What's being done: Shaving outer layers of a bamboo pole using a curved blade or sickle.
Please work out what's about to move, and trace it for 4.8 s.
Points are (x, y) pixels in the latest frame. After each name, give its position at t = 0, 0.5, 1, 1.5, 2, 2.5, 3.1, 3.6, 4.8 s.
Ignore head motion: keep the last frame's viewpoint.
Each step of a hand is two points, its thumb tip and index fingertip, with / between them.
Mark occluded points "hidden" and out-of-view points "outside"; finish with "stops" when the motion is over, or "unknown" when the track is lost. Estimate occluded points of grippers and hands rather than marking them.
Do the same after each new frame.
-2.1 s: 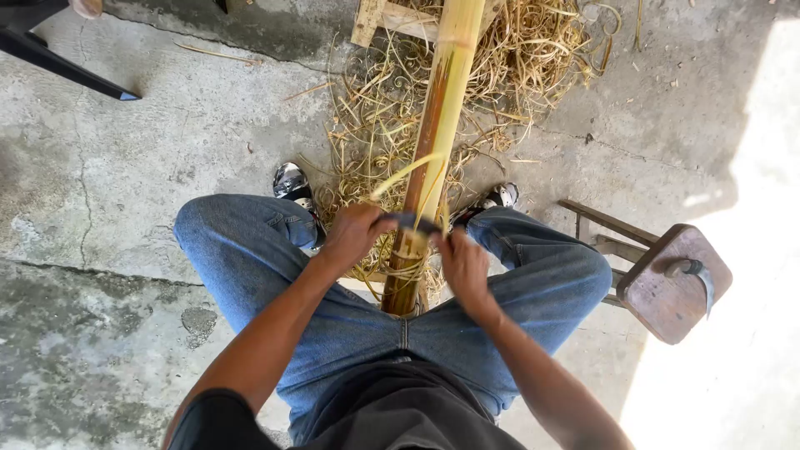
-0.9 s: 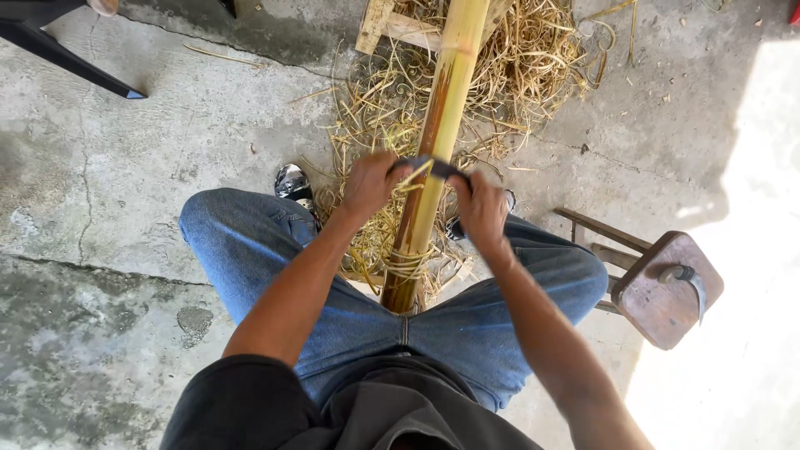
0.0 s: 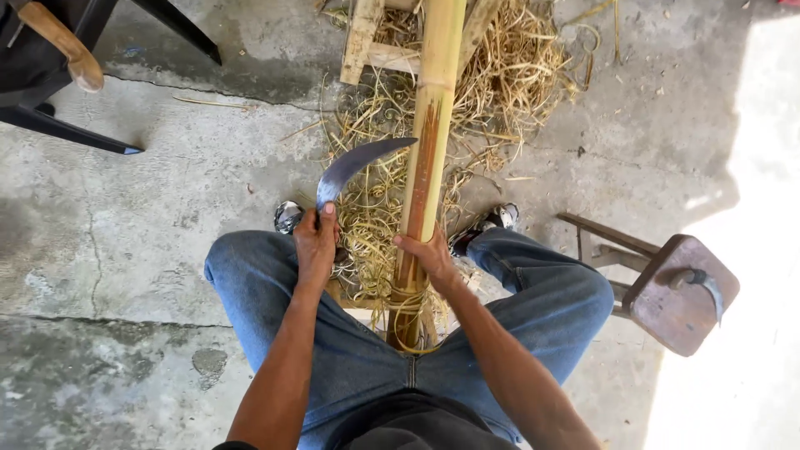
curved sickle with wooden handle: (350, 162) (450, 86) (445, 120) (413, 289) (442, 66) (424, 210) (435, 89) (426, 169) (416, 163)
long bamboo pole: (428, 156) (419, 179) stops
left hand: (330, 205)/(335, 225) (431, 90)/(410, 104) (426, 129)/(401, 132) (399, 287)/(375, 290) (422, 76)/(400, 85) (405, 218)/(386, 225) (413, 96)/(395, 109) (407, 173)/(386, 184) (395, 169)/(380, 183)
right hand: (400, 243)/(411, 225) (472, 94)/(476, 94) (459, 131)/(473, 137) (438, 291)/(445, 301) (459, 77)/(469, 82) (446, 218)/(458, 226) (455, 96)/(465, 102) (446, 175)/(458, 183) (442, 172)/(453, 181)

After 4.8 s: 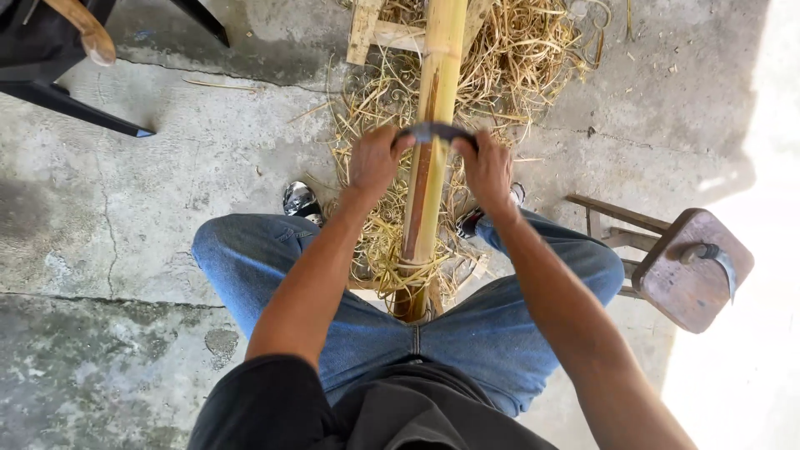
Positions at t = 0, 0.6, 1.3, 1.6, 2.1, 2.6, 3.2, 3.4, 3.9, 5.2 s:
curved sickle with wooden handle: (432, 130) (437, 111) (431, 205) (420, 239) (446, 34) (426, 185) (324, 138) (356, 148) (448, 102) (442, 128)
long bamboo pole: (429, 156) (429, 156) (429, 156) (429, 156) (429, 156) (429, 156) (437, 134) (437, 128) (435, 150) (435, 150)
left hand: (412, 135)/(396, 151) (418, 115)/(399, 132) (411, 211)/(389, 218) (399, 242)/(384, 254) (423, 46)/(408, 62) (407, 193)/(391, 202) (319, 189)/(330, 205) (337, 187)/(342, 205) (421, 106)/(406, 121) (424, 130)/(402, 144)
right hand: (459, 138)/(469, 149) (463, 114)/(469, 124) (453, 214)/(464, 221) (445, 252)/(451, 260) (470, 39)/(480, 44) (454, 191)/(467, 201) (402, 206)/(430, 195) (406, 208)/(416, 198) (473, 110)/(484, 92) (470, 134)/(468, 143)

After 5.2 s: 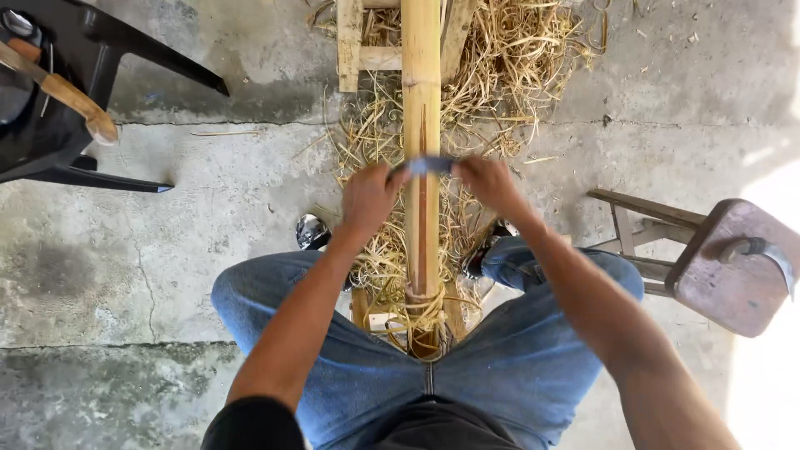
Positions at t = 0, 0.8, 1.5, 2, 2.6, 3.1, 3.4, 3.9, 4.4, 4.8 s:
curved sickle with wooden handle: (428, 165) (429, 271) (427, 83) (423, 264) (424, 76) (422, 197) (416, 283) (420, 80) (418, 251) (415, 165)
left hand: (407, 172)/(388, 187) (414, 282)/(392, 291) (409, 96)/(390, 108) (408, 277)/(387, 283) (407, 87)/(391, 104) (404, 205)/(386, 217) (396, 287)/(382, 292) (402, 97)/(388, 111) (398, 263)/(378, 271) (393, 174)/(384, 187)
right hand: (457, 167)/(458, 173) (453, 273)/(463, 281) (445, 90)/(459, 95) (451, 267)/(464, 277) (443, 82)/(459, 87) (448, 203)/(462, 209) (438, 300)/(453, 306) (438, 86)/(462, 91) (445, 253)/(455, 258) (441, 166)/(452, 173)

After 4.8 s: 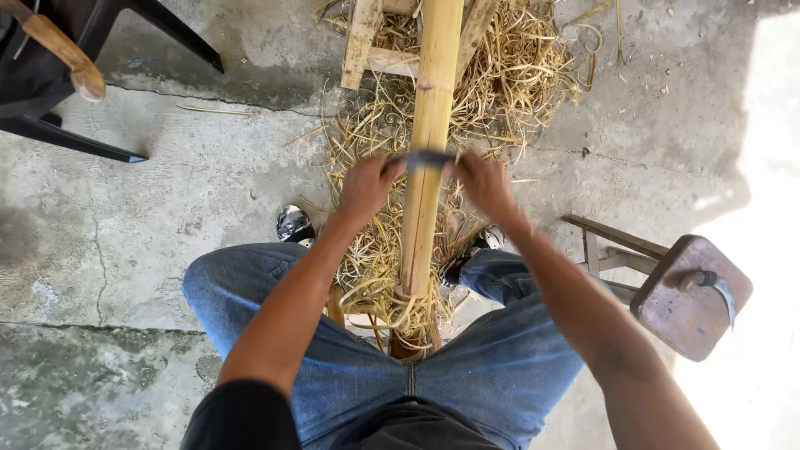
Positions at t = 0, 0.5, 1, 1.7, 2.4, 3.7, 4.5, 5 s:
curved sickle with wooden handle: (425, 159) (430, 137) (409, 241) (413, 228) (400, 303) (418, 223) (418, 287) (362, 219)
left hand: (402, 166)/(389, 177) (409, 148)/(392, 158) (388, 247)/(374, 254) (390, 237)/(376, 244) (380, 304)/(368, 308) (395, 236)/(381, 240) (392, 295)/(383, 300) (346, 265)/(345, 272)
right hand: (451, 163)/(460, 172) (453, 147)/(468, 155) (442, 250)/(446, 254) (441, 233)/(453, 246) (434, 307)/(445, 316) (445, 244)/(457, 247) (448, 295)/(455, 296) (469, 285)/(475, 277)

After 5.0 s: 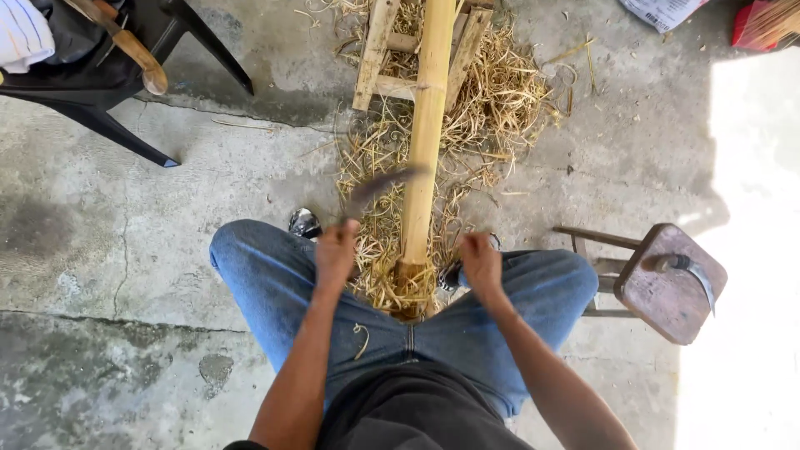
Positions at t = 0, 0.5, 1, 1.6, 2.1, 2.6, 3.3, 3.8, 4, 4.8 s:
curved sickle with wooden handle: (369, 189) (206, 186) (212, 185) (210, 186) (196, 186) (205, 183) (208, 183) (214, 186) (209, 189) (207, 184)
long bamboo pole: (425, 148) (425, 148) (425, 148) (425, 148) (425, 148) (425, 148) (425, 148) (425, 148) (425, 148) (397, 201)
handful of curly bamboo shavings: (406, 290) (401, 286) (414, 289) (403, 298) (364, 205) hidden hidden hidden hidden hidden
left hand: (354, 225)/(353, 236) (222, 226)/(234, 238) (228, 223)/(240, 237) (229, 225)/(240, 240) (219, 228)/(230, 244) (225, 223)/(233, 244) (229, 225)/(237, 238) (234, 226)/(240, 242) (229, 230)/(235, 249) (221, 222)/(234, 236)
right hand: (459, 245)/(464, 244) (373, 303)/(370, 299) (426, 273)/(436, 281) (390, 268)/(415, 286) (363, 220)/(376, 186) (416, 290)/(425, 282) (615, 124)/(674, 118) (445, 282)/(439, 287) (527, 200)/(519, 206) (381, 238)/(413, 232)

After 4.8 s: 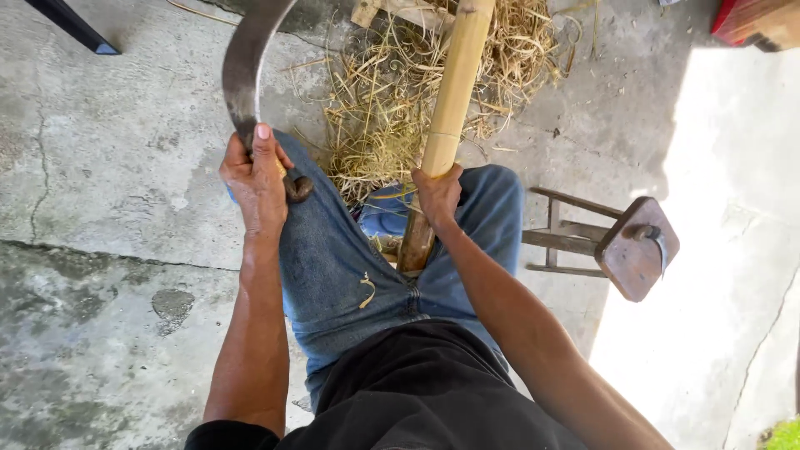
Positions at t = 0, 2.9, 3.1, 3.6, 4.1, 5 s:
curved sickle with wooden handle: (241, 69) hidden hidden (271, 433) (270, 361) hidden
long bamboo pole: (446, 127) (506, 18) (494, 41) (481, 41) (474, 40) (465, 76)
right hand: (416, 168)/(448, 164) (428, 150)/(460, 145) (426, 151)/(458, 144) (420, 145)/(453, 132) (428, 133)/(464, 112) (429, 126)/(471, 102)

